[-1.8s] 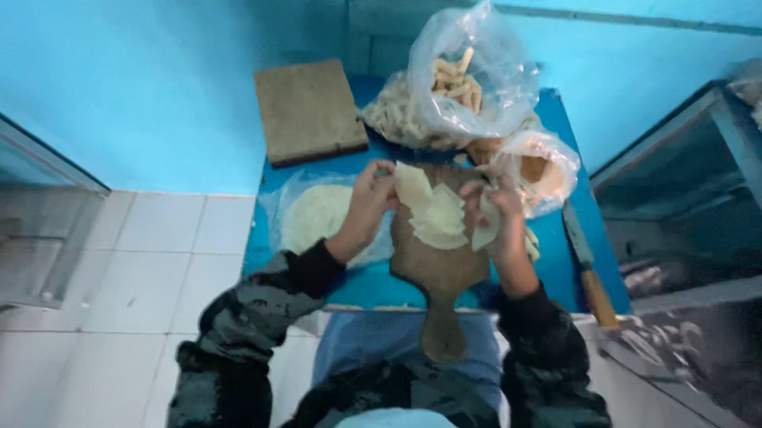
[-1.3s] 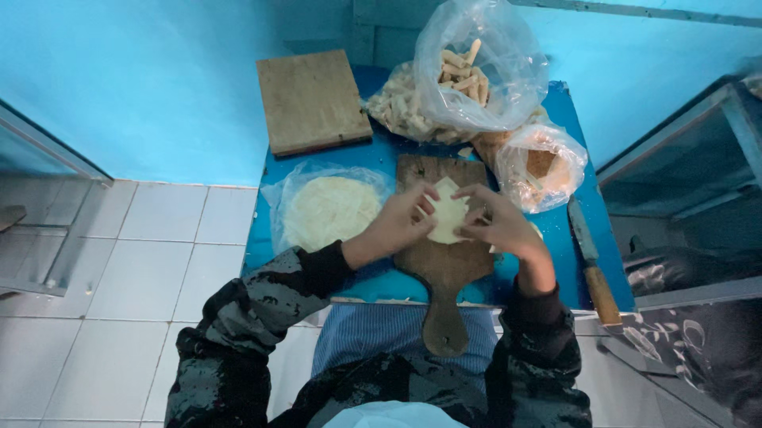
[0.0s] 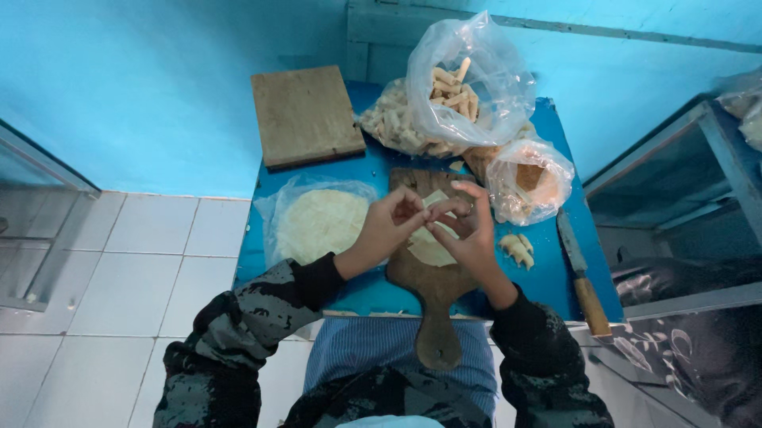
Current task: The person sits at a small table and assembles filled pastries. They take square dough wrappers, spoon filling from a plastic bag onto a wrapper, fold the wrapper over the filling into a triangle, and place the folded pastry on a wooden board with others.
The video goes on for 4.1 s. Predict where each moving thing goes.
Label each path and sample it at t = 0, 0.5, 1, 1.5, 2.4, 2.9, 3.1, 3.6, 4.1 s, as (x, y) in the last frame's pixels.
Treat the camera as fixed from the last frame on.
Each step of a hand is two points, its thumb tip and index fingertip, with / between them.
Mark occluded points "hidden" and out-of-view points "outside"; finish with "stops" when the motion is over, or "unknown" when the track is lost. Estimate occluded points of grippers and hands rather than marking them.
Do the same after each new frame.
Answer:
pale dough wrapper: (429, 216) (427, 217) (461, 197) (442, 277) (437, 268) (439, 273) (439, 273) (439, 273) hidden
pale dough wrapper: (426, 215) (425, 216) (415, 195) (398, 189) (403, 199) (426, 224) (437, 234) (444, 252) (440, 278)
left hand: (426, 216)/(421, 210) (423, 216)/(424, 212) (389, 184)/(398, 181) (374, 176)/(382, 176) (392, 192)/(389, 175) (418, 223)/(418, 209) (420, 229)/(420, 215) (425, 258)/(427, 240) (426, 278)/(427, 265)
right hand: (429, 229)/(454, 185) (433, 223)/(455, 183) (495, 196)/(506, 180) (445, 261)/(440, 225) (439, 252)/(433, 226) (442, 243)/(436, 217) (451, 231)/(442, 204) (455, 245)/(460, 217) (504, 265)/(500, 242)

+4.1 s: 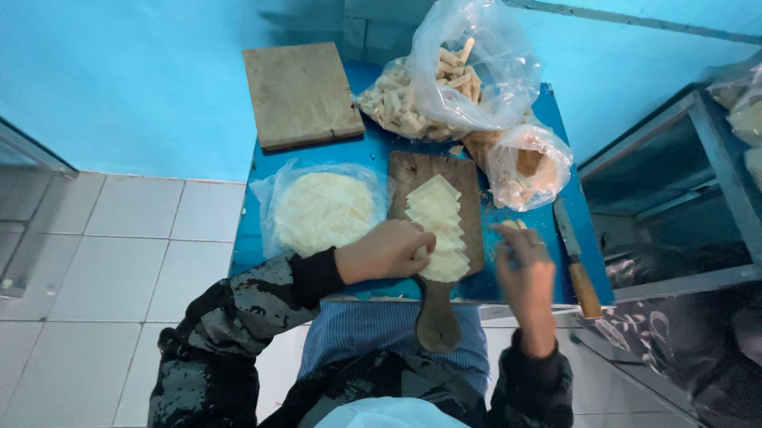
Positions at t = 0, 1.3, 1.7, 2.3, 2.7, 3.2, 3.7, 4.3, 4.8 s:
right hand: (498, 251)/(495, 228) (453, 259)/(434, 237) (462, 255)/(447, 238) (456, 253)/(437, 232) (459, 255)/(438, 234) (462, 244)/(439, 218) (460, 234)/(434, 209) (465, 222)/(442, 202) (466, 215)/(448, 189)

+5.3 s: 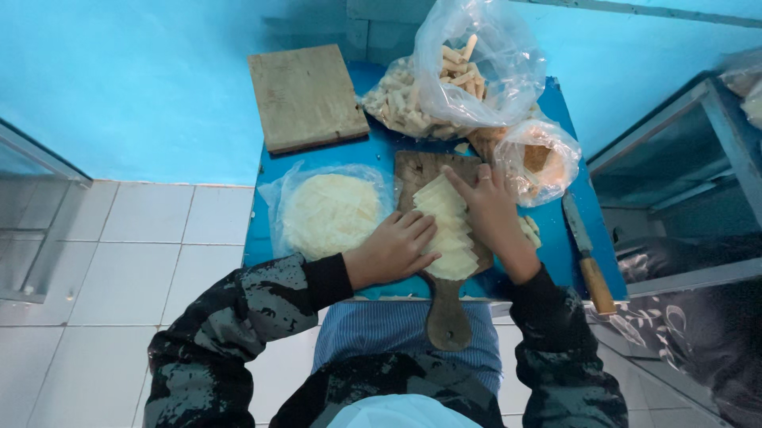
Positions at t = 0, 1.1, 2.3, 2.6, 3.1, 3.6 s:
small white plastic spoon: hidden (538, 149) (539, 196) (470, 253) (455, 264) (553, 164)
left hand: (435, 258)/(432, 228) (429, 256)/(430, 225) (415, 266)/(411, 234) (415, 275)/(414, 256) (421, 266)/(407, 263) (432, 261)/(425, 257)
right hand: (473, 202)/(449, 169) (539, 157)/(548, 139) (578, 199)/(602, 187) (508, 251)/(525, 236) (487, 282)/(498, 282) (575, 190)/(608, 177)

